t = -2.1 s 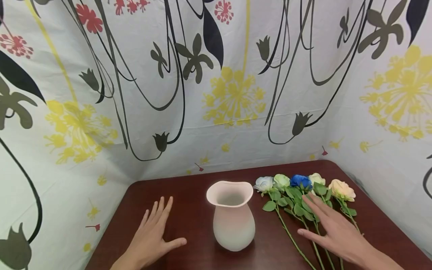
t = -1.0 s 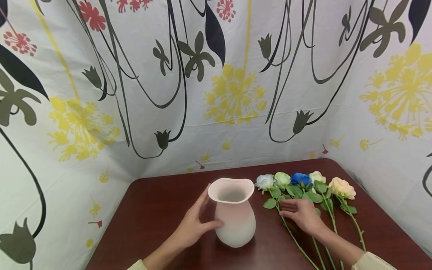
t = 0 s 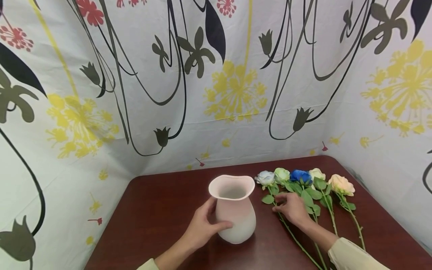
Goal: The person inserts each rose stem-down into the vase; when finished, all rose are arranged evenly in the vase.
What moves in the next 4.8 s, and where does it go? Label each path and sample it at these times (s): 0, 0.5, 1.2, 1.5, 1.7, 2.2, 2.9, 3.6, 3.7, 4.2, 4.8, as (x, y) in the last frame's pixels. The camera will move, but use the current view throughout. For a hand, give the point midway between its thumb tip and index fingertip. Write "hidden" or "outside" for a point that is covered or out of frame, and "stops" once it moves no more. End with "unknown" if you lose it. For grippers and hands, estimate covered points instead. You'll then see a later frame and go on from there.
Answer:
pale blue-white rose: (273, 196) (269, 196) (265, 193) (266, 187) (268, 183) (277, 172) (293, 149) (322, 106) (322, 102) (295, 99) (253, 124)
right hand: (278, 204) (275, 205) (274, 202) (275, 198) (276, 194) (281, 183) (294, 156) (315, 117) (314, 112) (289, 109) (254, 134)

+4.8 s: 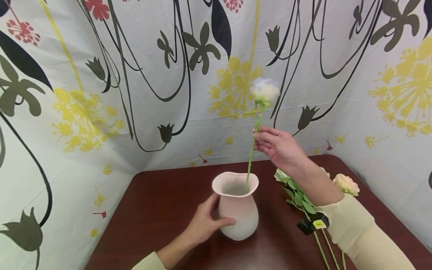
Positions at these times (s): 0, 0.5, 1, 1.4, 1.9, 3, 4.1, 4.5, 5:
pale blue-white rose: (259, 122) (234, 141) (220, 154) (215, 163) (213, 177) stops
right hand: (259, 133) (238, 156) (233, 169) (228, 178) (229, 170) (289, 149) (302, 190) (300, 192) (297, 194)

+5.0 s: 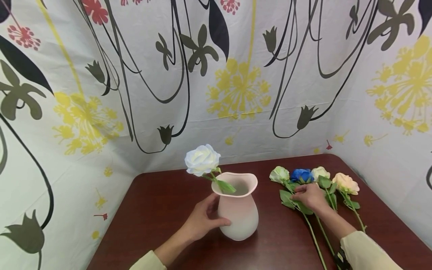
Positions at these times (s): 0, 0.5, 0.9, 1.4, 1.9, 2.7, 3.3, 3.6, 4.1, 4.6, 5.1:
light green rose: (291, 194) (291, 194) (287, 192) (286, 182) (288, 170) (302, 140) (318, 112) (314, 106) (285, 119) (254, 147) (237, 162)
right hand: (297, 194) (296, 192) (293, 189) (294, 181) (294, 167) (315, 139) (329, 112) (322, 106) (292, 117) (260, 146) (245, 165)

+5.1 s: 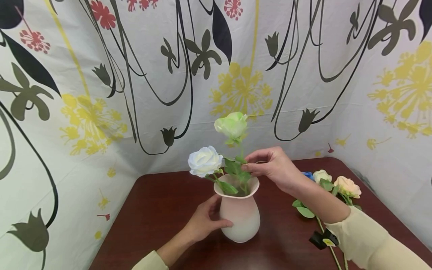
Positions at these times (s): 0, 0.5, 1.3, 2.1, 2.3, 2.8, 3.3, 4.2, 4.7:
light green rose: (239, 163) (233, 166) (226, 171) stops
right hand: (247, 166) (241, 174) (235, 182) (249, 171) (258, 167) (287, 159) (313, 176) (319, 199) (317, 204)

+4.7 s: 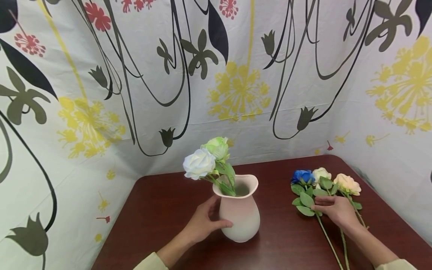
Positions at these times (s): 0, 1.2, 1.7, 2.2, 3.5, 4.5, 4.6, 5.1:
deep blue rose: (308, 198) (305, 199) (304, 199) (301, 197) (296, 183) (303, 145) (304, 140) (311, 116)
right hand: (317, 202) (313, 206) (313, 206) (312, 202) (303, 187) (311, 151) (311, 147) (317, 124)

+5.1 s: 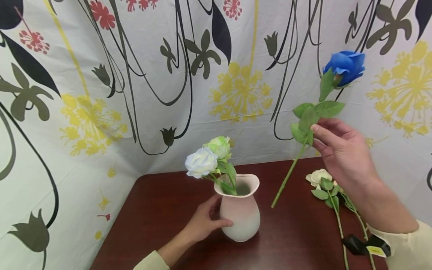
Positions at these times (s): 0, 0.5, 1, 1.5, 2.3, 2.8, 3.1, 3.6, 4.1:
deep blue rose: (315, 116) (307, 98) (272, 121) (248, 144) (233, 169) stops
right hand: (319, 125) (308, 107) (276, 128) (254, 153) (245, 173) (242, 172) (243, 173) (249, 166) (271, 154)

